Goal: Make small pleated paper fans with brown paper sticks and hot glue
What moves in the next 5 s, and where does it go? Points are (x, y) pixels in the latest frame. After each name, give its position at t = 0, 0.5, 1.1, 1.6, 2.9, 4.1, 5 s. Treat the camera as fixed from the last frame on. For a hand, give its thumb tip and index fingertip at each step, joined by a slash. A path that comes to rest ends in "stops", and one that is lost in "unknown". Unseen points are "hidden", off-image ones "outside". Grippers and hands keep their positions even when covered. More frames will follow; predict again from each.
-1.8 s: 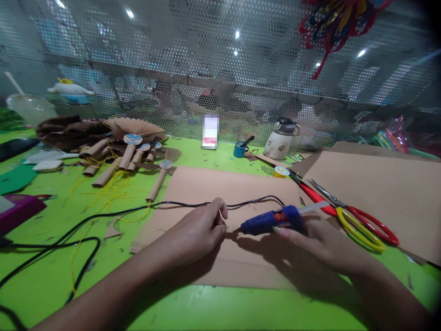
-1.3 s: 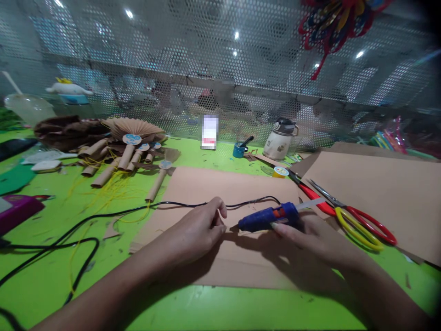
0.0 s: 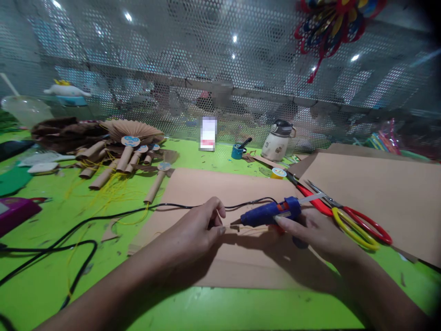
blue hot glue gun: (274, 212) (279, 204) (278, 207) (277, 206) (277, 206) (279, 203) (282, 204)
folded pleated brown paper with yellow thread: (228, 229) (228, 221) (228, 220) (230, 220) (231, 219) (230, 214) (228, 213)
left hand: (222, 226)/(224, 224) (226, 220)/(226, 224) (222, 226)/(225, 229) (224, 226)/(226, 229) (228, 221)/(229, 224) (227, 219)/(230, 220) (224, 217)/(229, 210)
right hand: (274, 219)/(276, 234) (279, 211)/(278, 228) (278, 213)/(284, 231) (278, 213)/(286, 232) (279, 212)/(285, 233) (281, 209)/(280, 228) (282, 210)/(283, 230)

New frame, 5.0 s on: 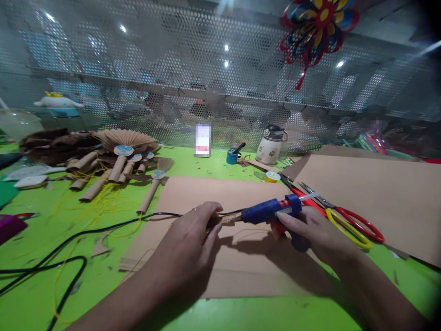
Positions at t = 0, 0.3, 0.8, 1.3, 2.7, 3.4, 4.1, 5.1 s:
blue hot glue gun: (275, 209) (270, 207) (277, 208) (272, 211) (271, 214) (269, 216) (270, 212) (285, 202)
folded pleated brown paper with yellow thread: (223, 221) (223, 222) (222, 222) (223, 222) (223, 229) (224, 230) (226, 231) (226, 225)
left hand: (219, 225)/(223, 217) (220, 225)/(224, 219) (219, 224)/(223, 217) (220, 225)/(224, 220) (222, 229)/(227, 219) (222, 229)/(228, 220) (222, 230)/(228, 220) (225, 229)/(227, 232)
right hand: (275, 215)/(277, 235) (271, 213)/(270, 232) (278, 214)/(276, 231) (274, 217)/(275, 234) (274, 220)/(274, 237) (272, 222)/(274, 239) (272, 218)/(274, 236) (288, 207)/(283, 221)

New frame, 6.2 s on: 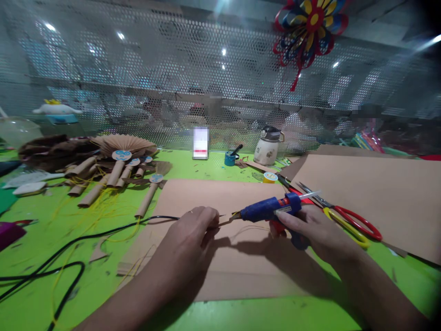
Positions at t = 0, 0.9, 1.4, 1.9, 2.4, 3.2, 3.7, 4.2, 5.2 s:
right hand: (277, 214)/(275, 233) (275, 215)/(284, 237) (275, 213)/(281, 235) (273, 214)/(274, 231) (271, 212)/(273, 230) (274, 211)/(272, 227) (271, 213)/(271, 229) (272, 211)/(273, 229) (275, 212)/(275, 230)

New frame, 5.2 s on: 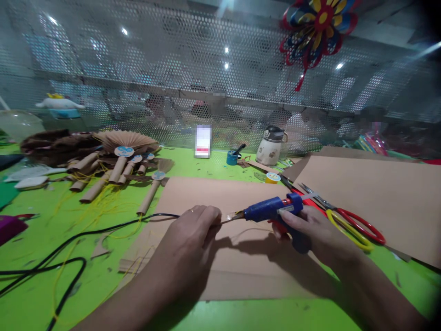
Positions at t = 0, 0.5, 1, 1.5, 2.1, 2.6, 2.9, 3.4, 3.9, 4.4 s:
blue hot glue gun: (277, 208) (273, 208) (276, 206) (285, 203) (294, 189) (290, 194) (289, 193) (290, 193) (293, 194) (273, 217)
folded pleated brown paper with yellow thread: (223, 220) (226, 221) (224, 219) (222, 214) (235, 243) (233, 245) (229, 237) (228, 227) (222, 217) (211, 212)
left hand: (216, 230)/(219, 232) (214, 231)/(221, 234) (213, 228)/(220, 231) (207, 226)/(217, 227) (233, 279)/(234, 263) (221, 258)/(232, 261) (219, 250)/(233, 248) (219, 240)/(228, 236) (220, 221)/(218, 216) (212, 217)/(218, 218)
right hand: (280, 212)/(279, 230) (274, 214)/(271, 229) (279, 211)/(275, 228) (290, 209)/(282, 221) (293, 193)/(284, 202) (288, 199)/(278, 211) (286, 199)/(277, 211) (287, 200)/(278, 211) (290, 201)/(281, 213) (269, 225)/(264, 236)

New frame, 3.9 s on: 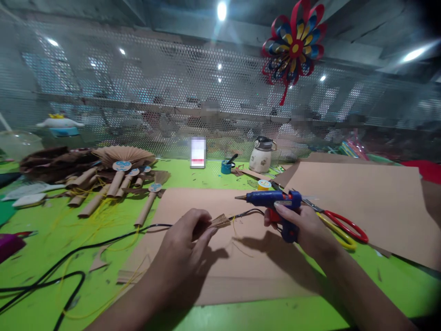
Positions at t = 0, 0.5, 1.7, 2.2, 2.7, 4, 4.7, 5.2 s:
blue hot glue gun: (277, 200) (261, 221) (258, 224) stops
folded pleated brown paper with yellow thread: (215, 223) (205, 220) (209, 224) stops
left hand: (213, 227)/(212, 223) (206, 224)/(211, 226) (210, 228)/(212, 234) (208, 226)/(211, 234) (208, 228)/(210, 237) (210, 226)/(213, 231) (211, 229)/(212, 236) (210, 229)/(211, 238)
right hand: (274, 205)/(268, 217) (256, 229)/(254, 240) (254, 235)/(251, 242) (255, 231)/(252, 241) (255, 230)/(259, 246) (256, 230)/(259, 247) (254, 233)/(256, 247) (255, 233)/(255, 243)

